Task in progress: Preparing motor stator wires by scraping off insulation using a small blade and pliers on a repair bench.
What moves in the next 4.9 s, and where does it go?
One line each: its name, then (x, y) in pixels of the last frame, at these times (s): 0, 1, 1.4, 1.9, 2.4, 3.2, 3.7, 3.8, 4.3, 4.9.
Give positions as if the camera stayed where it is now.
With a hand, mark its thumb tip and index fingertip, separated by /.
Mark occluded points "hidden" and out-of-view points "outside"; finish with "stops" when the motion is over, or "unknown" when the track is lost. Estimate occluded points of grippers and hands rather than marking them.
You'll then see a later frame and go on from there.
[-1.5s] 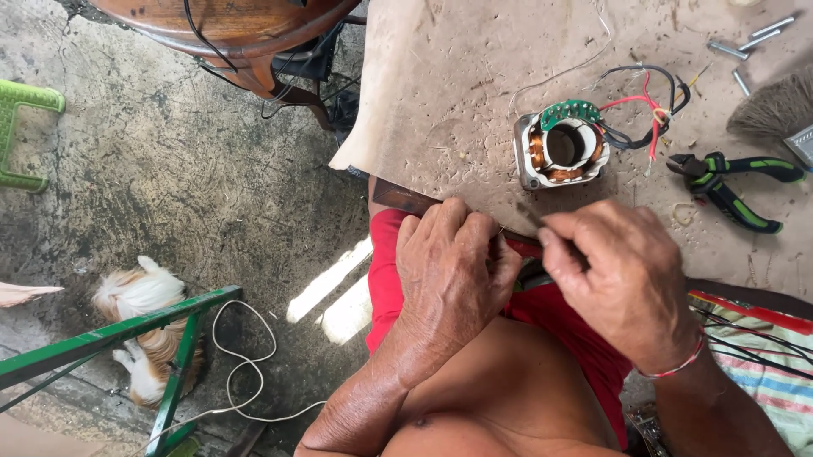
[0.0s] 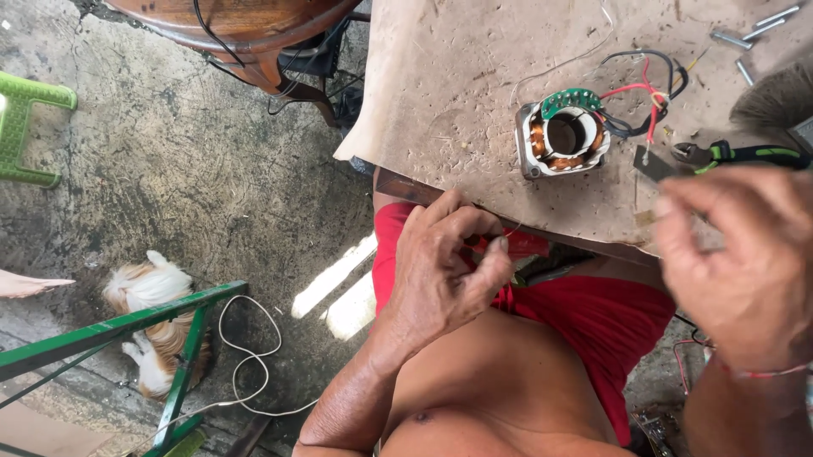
flat grey utility blade: (663, 175) (674, 190) (674, 190) (674, 190) (680, 190) (670, 207) (550, 232) (546, 232) (539, 234) (539, 232)
short thin copper wire: (511, 231) (521, 240) (524, 244) (524, 236) (500, 220) (508, 218) stops
left hand: (501, 244)/(496, 242) (480, 256)/(482, 248) (514, 238)/(507, 242) (507, 241)/(505, 238) (497, 224)/(487, 226) (506, 225)/(492, 231) (495, 220)/(483, 246) (488, 219)/(483, 246) (489, 216)/(486, 244) (501, 217)/(487, 239)
right hand: (671, 188)/(669, 186) (549, 237)/(542, 233) (541, 240)/(536, 239) (548, 226)/(545, 228) (686, 220)/(700, 192) (688, 215)/(704, 217) (574, 258)/(567, 235) (571, 259)/(562, 236) (564, 257)/(552, 236) (563, 261)/(552, 235)

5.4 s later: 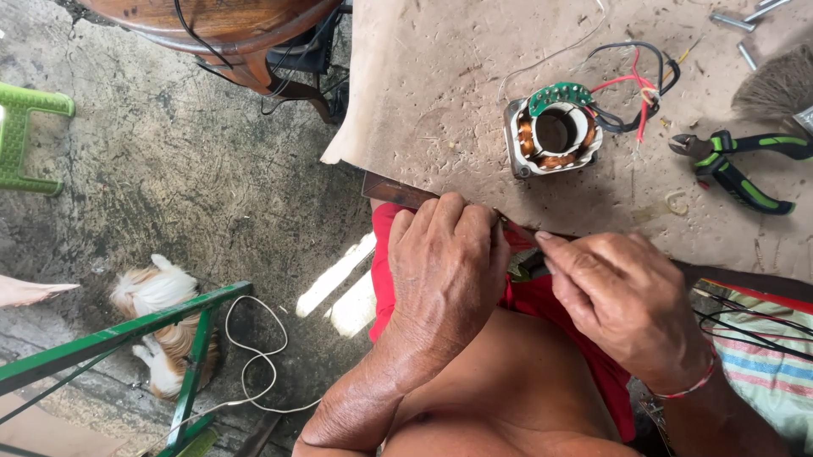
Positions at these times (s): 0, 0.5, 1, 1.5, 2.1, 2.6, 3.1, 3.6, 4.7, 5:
flat grey utility blade: (525, 232) (523, 230) (526, 233) (680, 158) (658, 201) (658, 201) (658, 201) (658, 201) (658, 201) (677, 182)
short thin copper wire: (498, 218) (497, 217) (500, 219) (492, 232) (499, 266) (514, 253) (516, 270) (539, 265) (518, 235) hidden
left hand: (491, 218)/(480, 240) (492, 221)/(479, 240) (490, 223)/(478, 242) (485, 244)/(485, 245) (492, 272)/(490, 277) (494, 262)/(494, 270) (511, 272)/(507, 276) (516, 262)/(522, 270) (511, 239)/(503, 233) (494, 225)/(488, 227)
right hand: (558, 255)/(542, 234) (559, 254)/(542, 227) (558, 255)/(544, 234) (705, 189)/(713, 160) (498, 260)/(494, 269) (528, 259)/(523, 245) (536, 249)/(521, 262) (574, 232)/(557, 250) (634, 206)/(634, 218) (700, 217)/(732, 193)

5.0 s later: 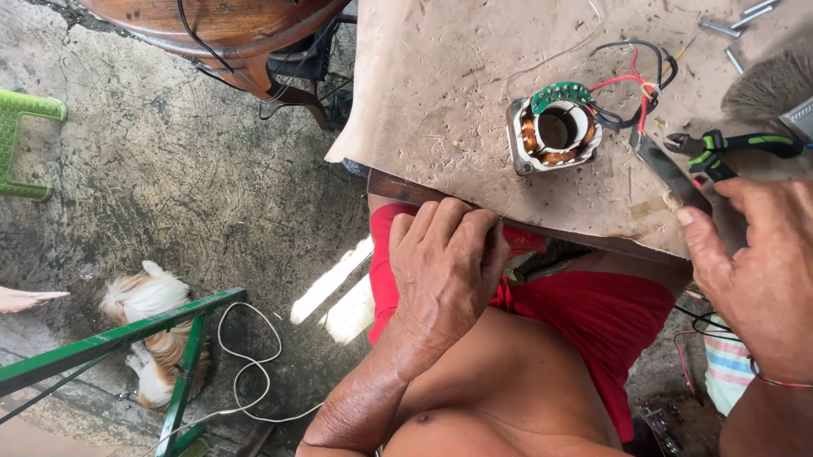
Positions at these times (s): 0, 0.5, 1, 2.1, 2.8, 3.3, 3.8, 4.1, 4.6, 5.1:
flat grey utility blade: (673, 176) (672, 176) (697, 191) (556, 228) (557, 218) (552, 226) (657, 198) (697, 204) stops
short thin copper wire: hidden hidden hidden hidden hidden hidden (501, 227) (508, 243) (521, 267) (540, 253)
left hand: (498, 220)/(492, 222) (495, 225)/(483, 244) (489, 232)/(484, 245) (494, 227)/(488, 242) (489, 229)/(485, 240) (492, 229)/(485, 242) (500, 238)/(489, 238) (503, 264)/(500, 275) (515, 276)/(494, 282) (515, 265)/(515, 269)
right hand: (693, 215)/(723, 192) (679, 221)/(707, 190) (695, 191)/(695, 191) (560, 255)/(557, 245) (570, 244)/(572, 237) (560, 253)/(562, 245) (676, 223)/(681, 219) (640, 242)/(637, 230) (529, 254)/(522, 265) (586, 235)/(566, 250)

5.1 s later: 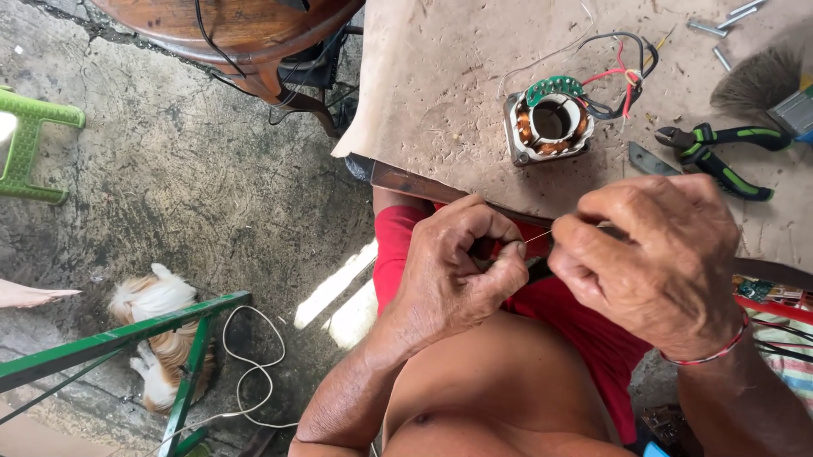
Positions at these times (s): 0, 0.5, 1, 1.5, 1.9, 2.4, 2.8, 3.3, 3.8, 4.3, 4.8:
flat grey utility blade: (654, 163) (654, 163) (654, 163) (654, 163) (654, 163) (654, 163) (673, 177) (670, 174) (670, 165) (651, 191) (543, 215)
short thin copper wire: (536, 237) (544, 219) (539, 239) (529, 219) (523, 236) (528, 225) (501, 206) (503, 207) (507, 201) (508, 201) (509, 210)
left hand: (512, 249)/(512, 252) (535, 233)/(534, 245) (541, 250)/(530, 256) (509, 255)/(520, 227) (508, 245)/(519, 240) (506, 229)/(509, 232) (493, 212)/(487, 217) (497, 210)/(492, 217) (492, 214)/(489, 221) (498, 215)/(487, 223) (495, 217)/(487, 236)
right hand: (581, 221)/(561, 234) (560, 247)/(555, 223) (555, 244)/(548, 248) (552, 214)/(548, 227) (556, 213)/(555, 235) (577, 210)/(577, 228) (687, 190)/(693, 155) (677, 205)/(693, 176) (712, 184)/(711, 185) (665, 226)/(669, 195) (575, 237)/(579, 230)

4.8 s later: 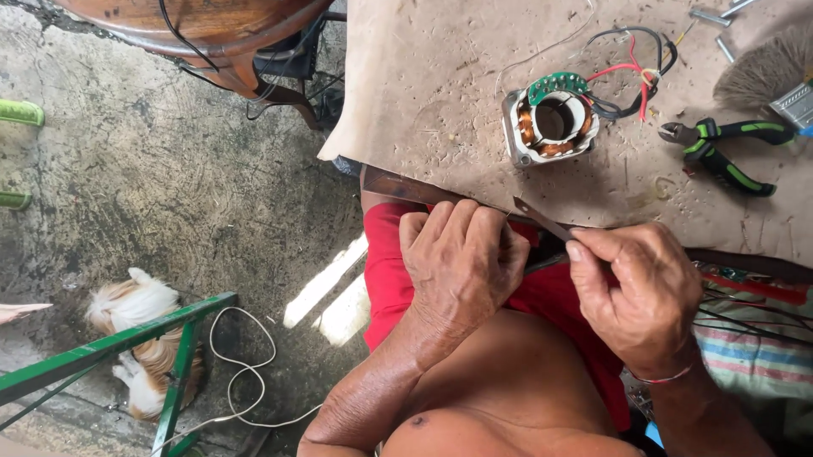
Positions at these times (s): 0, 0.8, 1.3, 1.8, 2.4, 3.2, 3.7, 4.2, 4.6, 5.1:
flat grey utility blade: (549, 223) (557, 210) (548, 216) (536, 218) (533, 222) (543, 221) (588, 218) (564, 223) (559, 221) (546, 218)
left hand: (496, 223)/(488, 244) (503, 225)/(490, 242) (501, 224)/(490, 244) (498, 223)/(490, 244) (501, 222)/(489, 241) (498, 223)/(489, 241) (501, 243)/(499, 243) (517, 234)/(487, 258) (514, 230)/(494, 249) (512, 229)/(490, 250)
right hand: (577, 240)/(581, 233) (578, 222)/(585, 221) (571, 225)/(579, 222) (559, 231)/(568, 228) (557, 234)/(565, 233) (564, 235)/(576, 233) (606, 225)/(613, 226) (588, 235)/(596, 236) (578, 232)/(590, 232) (567, 227)/(577, 226)

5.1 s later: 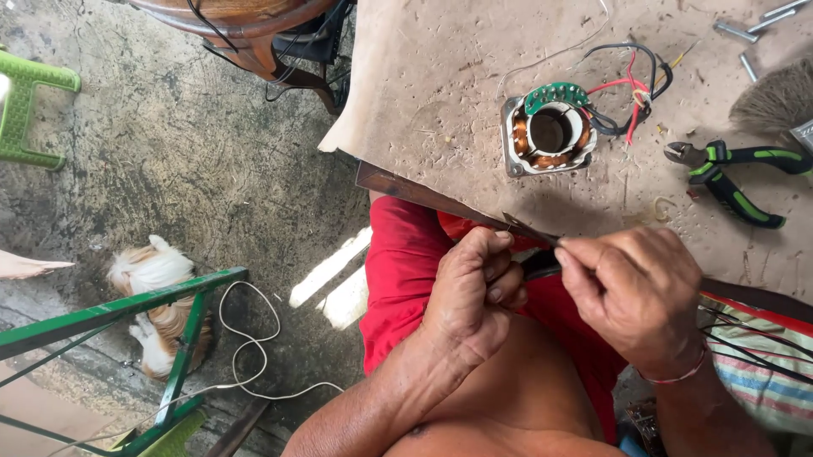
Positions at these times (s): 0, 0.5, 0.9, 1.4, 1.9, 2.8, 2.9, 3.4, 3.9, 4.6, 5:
flat grey utility blade: (536, 234) (535, 233) (564, 218) (592, 227) (547, 235) (542, 238) (527, 237) (540, 226) (542, 225) (531, 233) (630, 198)
left hand: (505, 240)/(480, 259) (505, 241)/(480, 260) (507, 240)/(479, 261) (485, 252)/(483, 254) (489, 249)/(494, 247) (491, 243)/(494, 243) (491, 243)/(494, 242) (493, 243)/(493, 244) (493, 241)/(493, 244) (494, 241)/(492, 245) (487, 254)/(482, 263)
right hand: (560, 243)/(570, 244) (559, 246)/(568, 246) (579, 232)/(593, 234) (615, 239)/(625, 244) (566, 250)/(576, 250) (559, 257)/(571, 254) (546, 251)/(554, 254) (562, 242)/(572, 245) (562, 238)/(570, 241) (552, 248)/(564, 249) (657, 206)/(662, 205)

